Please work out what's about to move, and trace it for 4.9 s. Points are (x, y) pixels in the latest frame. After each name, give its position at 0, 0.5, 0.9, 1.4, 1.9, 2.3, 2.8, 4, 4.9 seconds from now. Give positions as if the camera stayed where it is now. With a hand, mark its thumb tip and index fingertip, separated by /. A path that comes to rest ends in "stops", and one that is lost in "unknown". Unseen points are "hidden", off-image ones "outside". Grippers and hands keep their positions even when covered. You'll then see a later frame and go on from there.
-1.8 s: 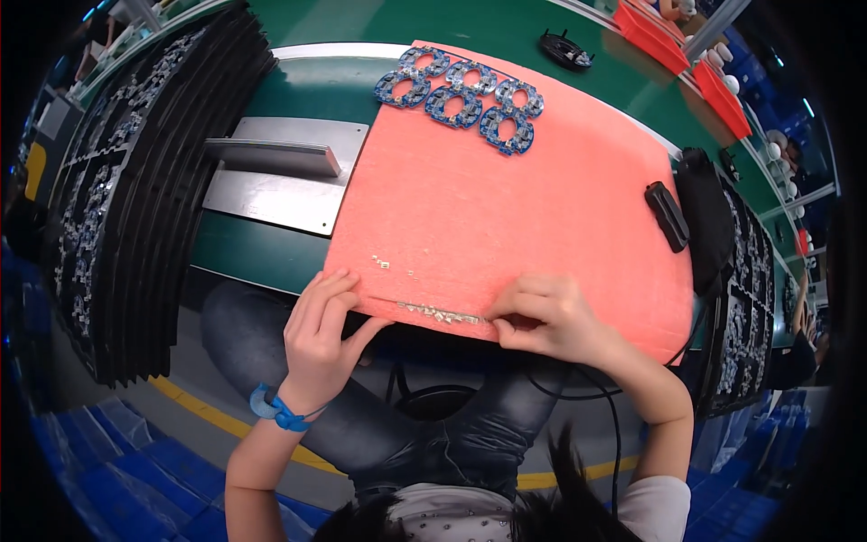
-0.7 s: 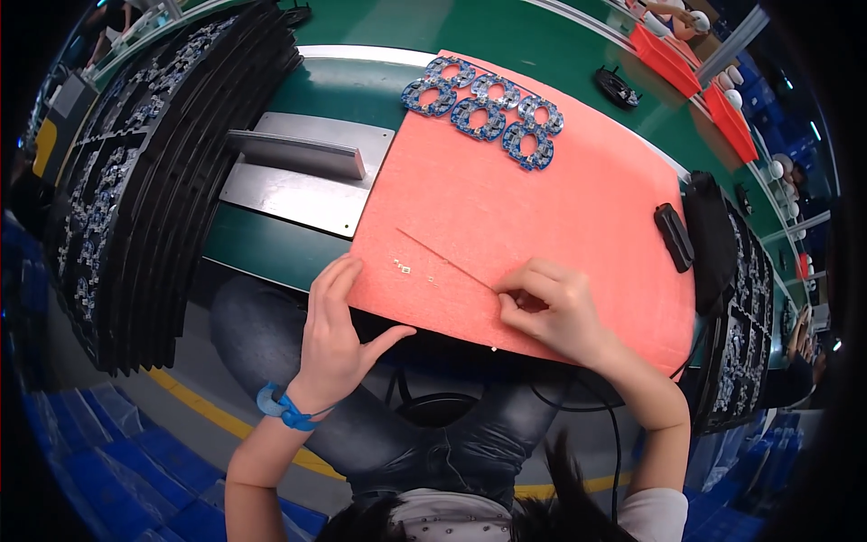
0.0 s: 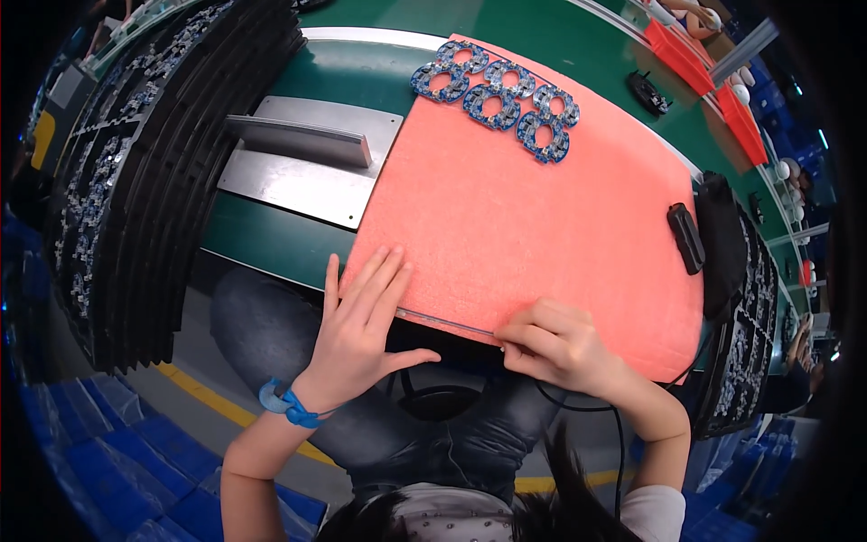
thin blue board edge strip: (447, 322) (447, 341) hidden hidden hidden hidden hidden hidden hidden
blue figure-eight circuit board: (450, 70) (450, 70) (450, 70) (456, 78) (384, 130) (244, 63) (244, 55) (246, 55) (457, 90)
blue figure-eight circuit board: (499, 95) (499, 95) (499, 95) (488, 112) (416, 25) (338, 20) (307, 59) (304, 64) (528, 122)
blue figure-eight circuit board: (549, 123) (549, 123) (549, 123) (526, 150) outside outside (378, 63) (368, 86) (601, 169)
thin blue board edge strip: hidden hidden hidden (520, 82) (535, 46) (350, 111) hidden hidden hidden
left hand: (431, 354)/(406, 265) (430, 355)/(415, 267) (429, 353)/(410, 270) (433, 343)/(415, 268) (370, 231)/(352, 169) (234, 74)/(236, 41) (252, 48)/(233, 46) (274, 51)/(231, 51) (470, 110)/(436, 77)
right hand: (512, 343)/(508, 333) (513, 366)/(504, 355) (556, 222)/(551, 205) (543, 95)/(547, 98) (529, 100)/(498, 96) (501, 14)/outside (387, 80)/(377, 99) (300, 20)/outside (565, 89)/(572, 101)

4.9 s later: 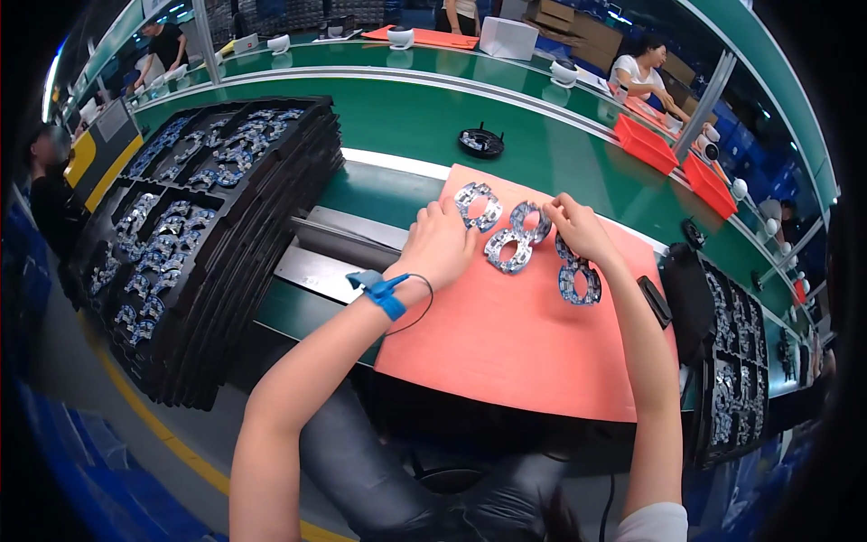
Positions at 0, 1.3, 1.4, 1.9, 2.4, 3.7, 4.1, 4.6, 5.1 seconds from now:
blue figure-eight circuit board: (467, 217) (474, 237) (474, 237) (474, 237) (474, 237) (464, 392) (497, 420) (616, 317) (619, 264)
blue figure-eight circuit board: (519, 237) (517, 245) (517, 245) (517, 245) (517, 245) (517, 245) (517, 245) (517, 245) (498, 233)
thin blue board edge strip: hidden (432, 197) (428, 193) (440, 194) (449, 438) hidden hidden hidden hidden
left hand: (476, 232)/(450, 204) (452, 245)/(445, 239) (413, 217)/(401, 213) (412, 206)/(404, 204) (409, 439)/(400, 433) (472, 421)/(438, 355) (480, 447)/(470, 393) (509, 324)/(502, 270) (512, 237)/(495, 199)
right hand: (545, 206)/(552, 215) (489, 189)/(486, 189) (472, 192)/(470, 189) (512, 210)/(507, 202) (512, 438)/(498, 430) (480, 358)/(495, 342) (485, 390)/(484, 391) (615, 284)/(609, 281) (609, 227)/(608, 229)

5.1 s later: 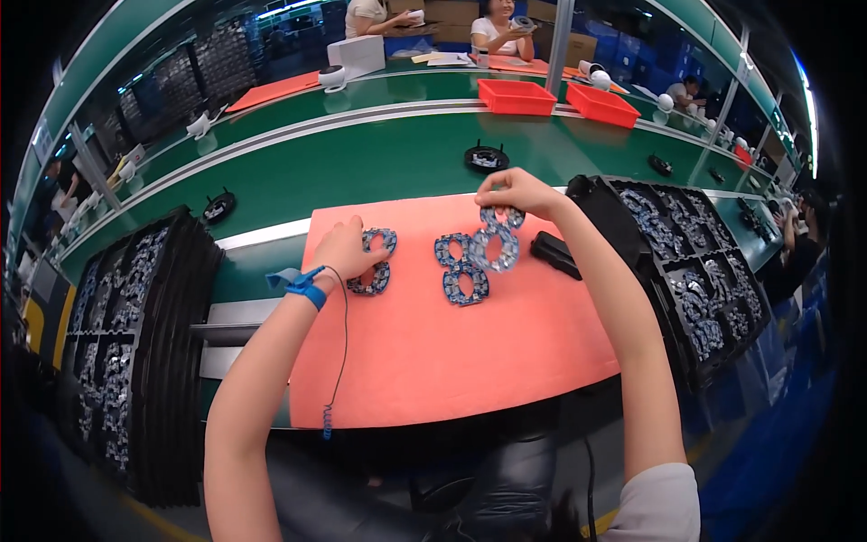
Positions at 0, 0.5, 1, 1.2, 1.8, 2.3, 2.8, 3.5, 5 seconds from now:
blue figure-eight circuit board: (497, 236) (363, 262) (361, 260) (361, 260) (361, 260) (374, 275) (333, 253) (322, 266) (320, 275)
blue figure-eight circuit board: (373, 260) (300, 245) (273, 261) (261, 264) (251, 279) stops
blue figure-eight circuit board: (461, 268) (461, 268) (461, 269) (468, 272) (285, 269) (281, 279) stops
blue six-ring circuit board panel: (83, 299) (83, 299) (83, 299) (83, 299) (83, 299) (83, 299) (83, 299) (83, 285) (98, 285)
left hand: (385, 259)/(358, 229) (317, 249)/(280, 225) (282, 266)/(254, 241) (267, 269)/(242, 244) (238, 288)/(222, 279) (272, 371)/(262, 355) (308, 401)/(300, 390) (83, 300)/(73, 300) (98, 303)/(88, 293)
right hand: (473, 204)/(476, 206) (339, 232)/(350, 224) (457, 264)/(469, 236) (464, 260)/(469, 230) (284, 248)/(297, 226) (366, 255)/(369, 237) (354, 219)/(355, 215) (349, 242)/(347, 242) (347, 252)/(346, 250)

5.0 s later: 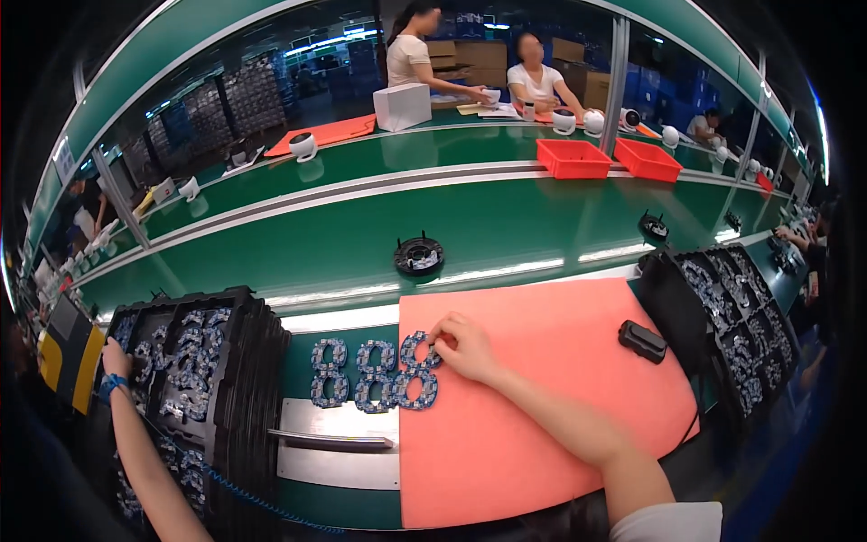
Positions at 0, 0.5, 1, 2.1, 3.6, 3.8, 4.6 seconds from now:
blue six-ring circuit board panel: (125, 336) (88, 324) (35, 301) (442, 359) (433, 365) (387, 377) (390, 372)
left hand: (126, 357)/(114, 346) (88, 342)/(81, 328) (26, 345)/(27, 348) (425, 409)/(419, 389) (444, 411)/(418, 386) (419, 416)/(400, 397) (402, 416)/(391, 399)
right hand: (437, 343)/(435, 341) (430, 342)/(429, 338) (447, 324)/(442, 317) (445, 331)/(456, 305) (424, 331)/(438, 307) (392, 349)/(398, 310) (394, 350)/(409, 316)

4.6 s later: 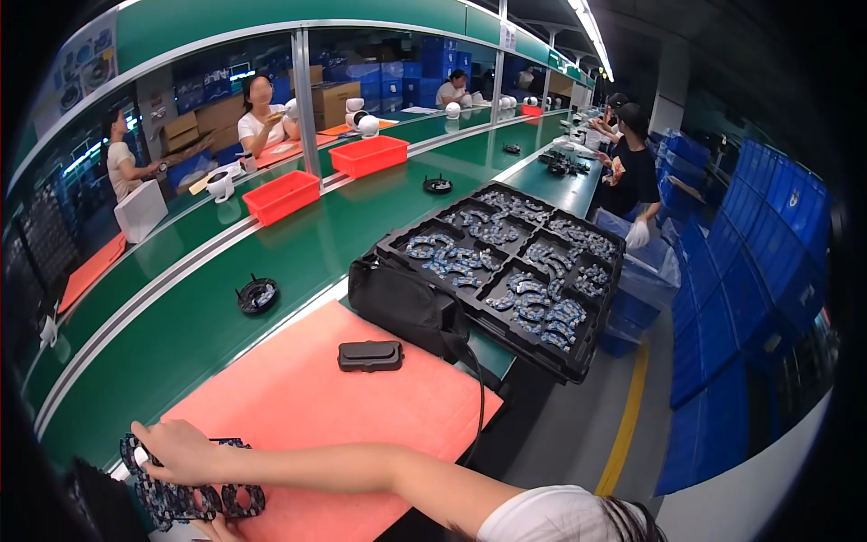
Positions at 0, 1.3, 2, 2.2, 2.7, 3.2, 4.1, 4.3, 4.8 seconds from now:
blue six-ring circuit board panel: (190, 481) (209, 505) (223, 504) (220, 503) (211, 505) (218, 510) (188, 525) stops
left hand: (219, 513)/(208, 502) (215, 528)/(217, 498) (234, 526)/(230, 497) (236, 525)/(231, 496) (230, 527)/(222, 499) (220, 528)/(225, 507) outside/(173, 523) outside/(173, 520) outside/(174, 521)
right hand: (155, 467)/(150, 436) (167, 487)/(161, 468) (146, 431)/(144, 408) (153, 411)/(150, 409) (160, 411)/(161, 416) (141, 429)/(139, 446) (154, 446)/(166, 473) (165, 440)/(176, 476) (186, 450)/(184, 492)

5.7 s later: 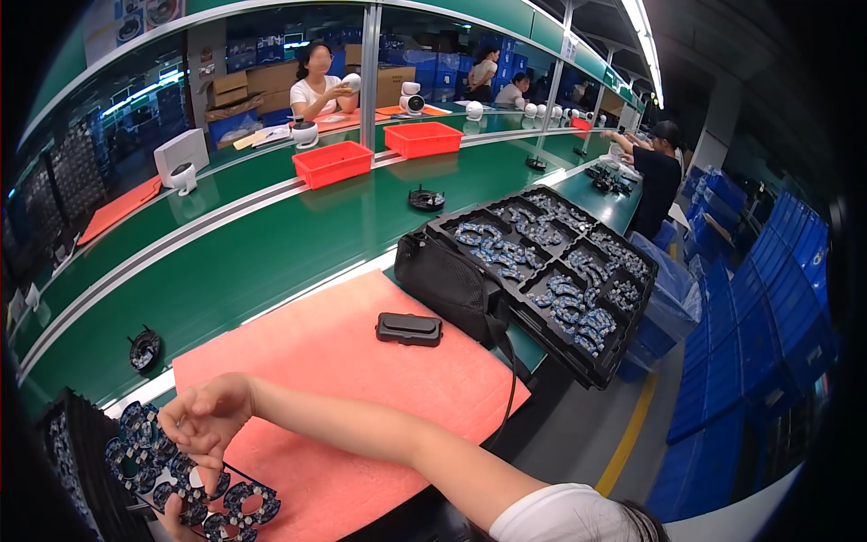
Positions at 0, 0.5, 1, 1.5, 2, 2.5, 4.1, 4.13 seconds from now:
blue six-ring circuit board panel: (187, 478) (189, 475) (196, 472) (245, 463) (269, 459) (268, 472) (266, 463) (266, 463)
left hand: (174, 493)/(175, 475) (174, 491)/(170, 473) (177, 489)/(177, 464) (232, 479)/(226, 463) (259, 475)/(252, 450) (253, 489)/(248, 461) (267, 536)/(249, 517) (268, 537)/(250, 517)
right hand: (197, 408)/(185, 442) (197, 403)/(198, 432) (201, 394)/(202, 426) (233, 363)/(234, 387) (208, 292)/(221, 309) (280, 361)/(264, 355) outside outside

